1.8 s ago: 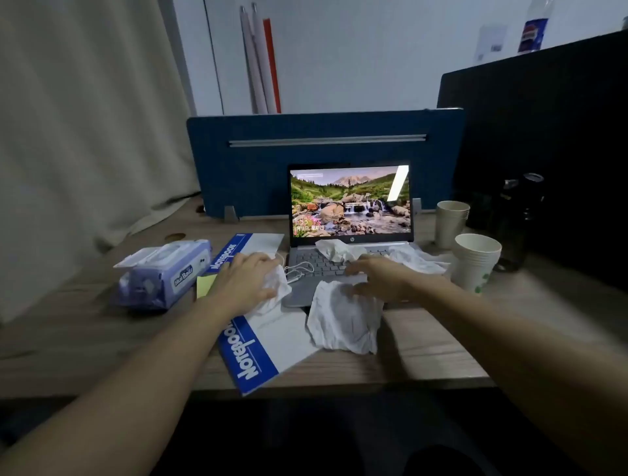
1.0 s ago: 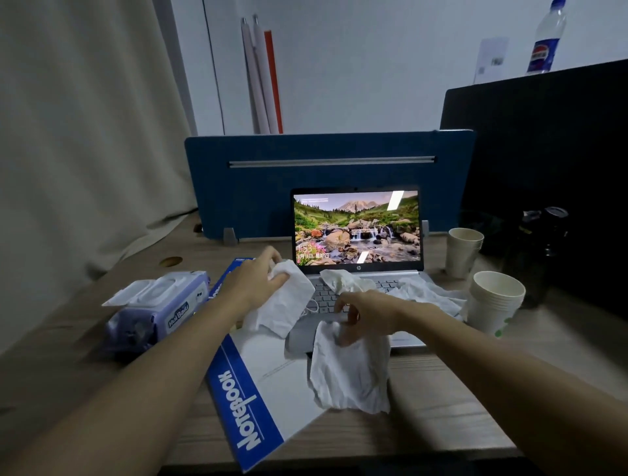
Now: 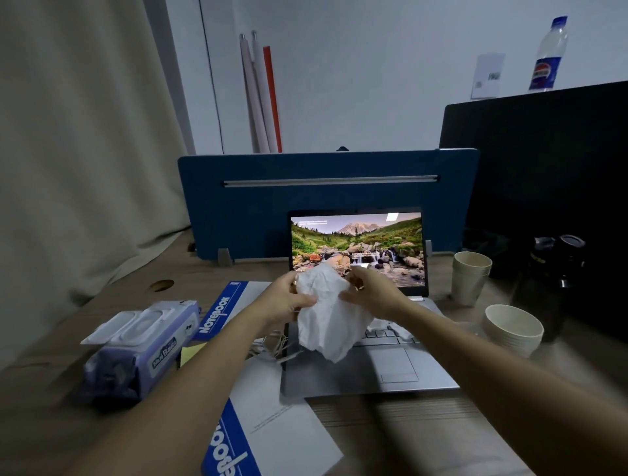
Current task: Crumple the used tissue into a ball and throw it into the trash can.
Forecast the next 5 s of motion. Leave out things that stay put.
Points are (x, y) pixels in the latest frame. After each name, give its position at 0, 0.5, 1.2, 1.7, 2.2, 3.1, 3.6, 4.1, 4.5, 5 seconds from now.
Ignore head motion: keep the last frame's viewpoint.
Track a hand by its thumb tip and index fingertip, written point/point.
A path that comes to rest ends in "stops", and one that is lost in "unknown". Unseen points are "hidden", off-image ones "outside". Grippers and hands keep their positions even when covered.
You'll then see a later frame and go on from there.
white tissue: (316, 299) (306, 314) (311, 297) (314, 287) (332, 294) (324, 317) (319, 322) (335, 319) (350, 333) (408, 401)
large white tissue: (332, 319) (314, 319) (318, 301) (319, 290) (336, 300) (326, 321) (320, 325) (336, 322) (351, 334) (407, 398)
small stained tissue: hidden hidden (355, 281) (368, 271) (338, 285) (325, 303) (320, 309) (334, 311) (349, 324) (404, 389)
crumpled white tissue: (394, 329) (394, 329) (394, 329) (394, 329) (394, 329) (414, 330) (384, 321) (357, 326) (368, 339) (421, 408)
left hand: (316, 301)/(314, 281) (294, 295)/(289, 272) (292, 286)/(287, 260) (290, 275)/(288, 258) (318, 264)/(320, 266) (309, 302)/(307, 287) (303, 306)/(312, 289) (335, 302)/(328, 286) (336, 307)/(335, 296) (385, 355)/(376, 323)
right hand: (339, 290)/(346, 285) (349, 309)/(350, 304) (373, 285)/(363, 284) (373, 266)/(370, 261) (349, 287)/(342, 281) (418, 335)/(414, 314) (389, 310)/(388, 312) (345, 299)/(361, 300) (353, 310)/(370, 313) (411, 368)/(394, 341)

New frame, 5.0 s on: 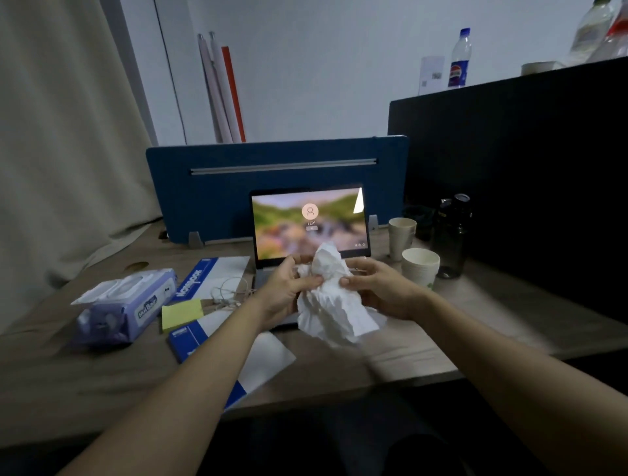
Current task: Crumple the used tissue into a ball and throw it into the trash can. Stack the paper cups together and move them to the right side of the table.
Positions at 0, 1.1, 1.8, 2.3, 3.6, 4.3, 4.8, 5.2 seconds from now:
white tissue: (332, 297) (517, 449) outside outside outside hidden hidden hidden
large white tissue: (334, 300) (519, 454) outside outside outside hidden hidden hidden
small stained tissue: (332, 294) (517, 447) outside outside outside hidden hidden hidden
crumpled white tissue: (345, 309) (535, 468) outside outside outside hidden hidden hidden
stack of paper cups with green leaf print: (420, 268) (420, 268) (420, 268) (420, 268) (420, 268) (420, 268) (416, 274) (409, 230)
left hand: (322, 280)/(317, 262) (492, 417)/(479, 384) outside outside (503, 437)/(508, 431) (406, 307)/(409, 295) (411, 271)/(405, 248) (397, 230)/(398, 211)
right hand: (339, 286)/(331, 274) (510, 425)/(497, 409) outside outside (523, 428)/(520, 438) (458, 308)/(454, 300) (427, 274)/(429, 254) (417, 230)/(421, 214)

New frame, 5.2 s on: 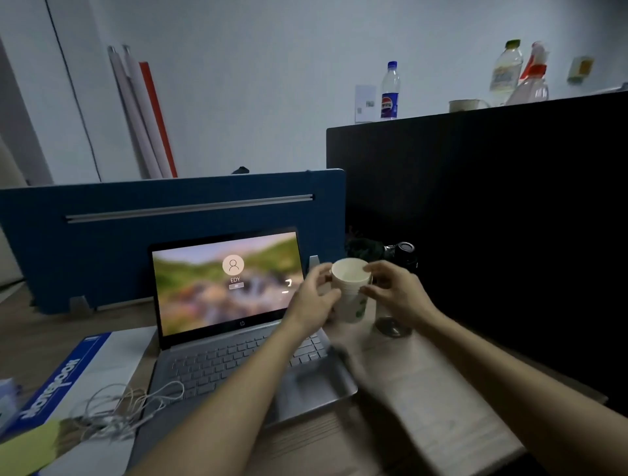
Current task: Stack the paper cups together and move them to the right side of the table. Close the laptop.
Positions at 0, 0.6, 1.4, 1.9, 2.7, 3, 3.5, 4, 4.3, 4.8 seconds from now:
stack of paper cups with green leaf print: (350, 289) (342, 249) (340, 280) (342, 288) (345, 284) stops
silver HP laptop: (240, 324) (240, 324) (240, 324) (240, 324) (240, 324) (240, 324) (240, 324) (240, 324) (240, 324) (255, 333)
white wired earphones: (128, 409) (128, 409) (128, 409) (128, 409) (128, 409) (135, 411) (100, 381) (97, 387) stops
left hand: (336, 291)/(336, 267) (330, 251)/(332, 230) (324, 285)/(327, 262) (296, 285)/(300, 258) (175, 341)/(181, 333) (152, 405)/(155, 382) (111, 360)/(109, 357) (121, 341)/(116, 316) (152, 288)/(146, 259) (192, 254)/(187, 233)
right hand: (360, 291)/(362, 269) (349, 249)/(354, 234) (348, 272)/(353, 262) (343, 276)/(349, 252) (240, 304)/(240, 289) (221, 316)/(222, 301) (230, 314)/(229, 301) (249, 296)/(246, 284) (257, 267)/(257, 245) (252, 249)/(255, 226)

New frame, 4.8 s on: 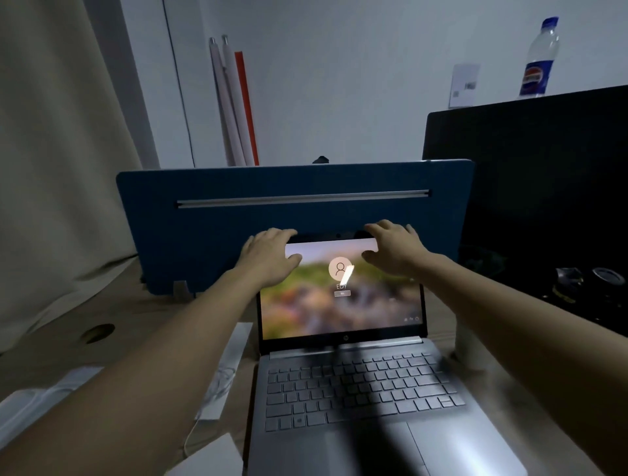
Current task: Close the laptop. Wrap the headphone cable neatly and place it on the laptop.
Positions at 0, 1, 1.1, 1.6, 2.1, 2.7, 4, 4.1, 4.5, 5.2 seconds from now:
silver HP laptop: (347, 343) (373, 406) (377, 418) (369, 423) (358, 390) (338, 330) (334, 319) stops
white wired earphones: (218, 385) (218, 385) (218, 385) (218, 385) (218, 385) (218, 385) (218, 385) (218, 385) (209, 374) (221, 368)
blue and white notebook: (211, 459) (211, 459) (211, 459) (211, 459) (211, 459) (258, 474) outside stops
left hand: (298, 253)/(292, 227) (310, 343)/(302, 308) (315, 367)/(306, 334) outside/(318, 430) (322, 444)/(316, 393) (308, 362)/(304, 334) (288, 369)/(291, 354) (281, 373)/(289, 362) (204, 404)/(204, 368) (214, 367)/(216, 370)
right hand: (362, 252)/(365, 225) (412, 323)/(412, 296) (419, 351)/(415, 318) outside/(403, 422) (392, 437)/(386, 399) (363, 358)/(356, 334) (339, 385)/(336, 361) (329, 399)/(326, 374) (298, 409)/(298, 384) (292, 375)/(289, 361)

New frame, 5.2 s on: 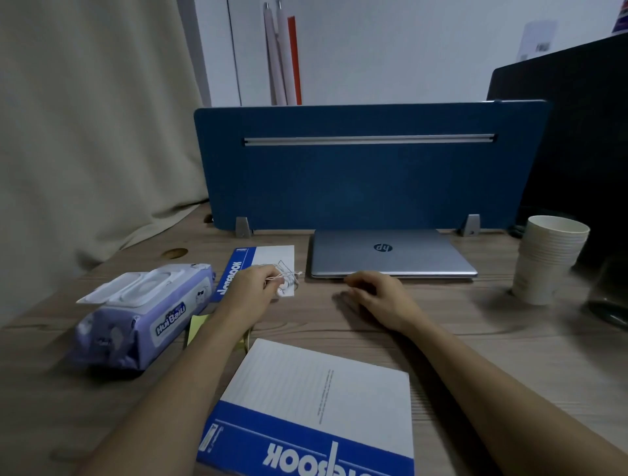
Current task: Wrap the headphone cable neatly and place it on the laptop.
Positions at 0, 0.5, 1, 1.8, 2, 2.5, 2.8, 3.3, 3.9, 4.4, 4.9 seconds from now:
white wired earphones: (285, 278) (323, 283) (330, 280) (314, 297) (324, 299) (347, 285) (377, 254) (356, 273) (338, 301) (357, 249) (357, 275)
left hand: (279, 275)/(280, 279) (319, 259)/(325, 262) (304, 273)/(305, 260) (302, 264)/(307, 262) (316, 266)/(320, 265) (309, 277)/(314, 289) (288, 259)/(299, 275) (265, 242)/(273, 261) (313, 261)/(318, 284) (270, 238)/(269, 262) (275, 241)/(282, 256)
right hand: (348, 289)/(345, 280) (348, 291)/(345, 278) (387, 260)/(385, 268) (393, 260)/(386, 258) (347, 288)/(346, 273) (428, 244)/(422, 244) (483, 244)/(476, 237) (466, 260)/(463, 249) (328, 299)/(328, 299) (432, 255)/(426, 257) (446, 267)/(450, 249)

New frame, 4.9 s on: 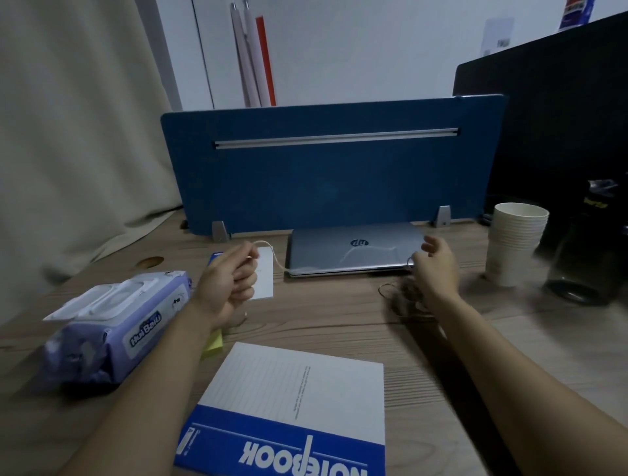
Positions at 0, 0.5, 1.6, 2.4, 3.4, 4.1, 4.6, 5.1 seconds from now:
white wired earphones: (334, 272) (327, 306) (313, 267) (315, 291) (284, 293) (301, 292) (295, 280) (269, 297)
left hand: (249, 243)/(256, 258) (281, 255)/(293, 270) (263, 242)/(287, 243) (284, 302)/(315, 296) (257, 244)/(282, 241) (301, 265)/(322, 311) (268, 235)/(310, 270) (255, 255)/(266, 242)
right hand: (418, 258)/(421, 241) (332, 271)/(322, 277) (326, 271)/(316, 282) (302, 284)/(301, 291) (294, 310)/(287, 308) (316, 268)/(318, 272) (313, 285)/(314, 293) (295, 320)/(289, 322)

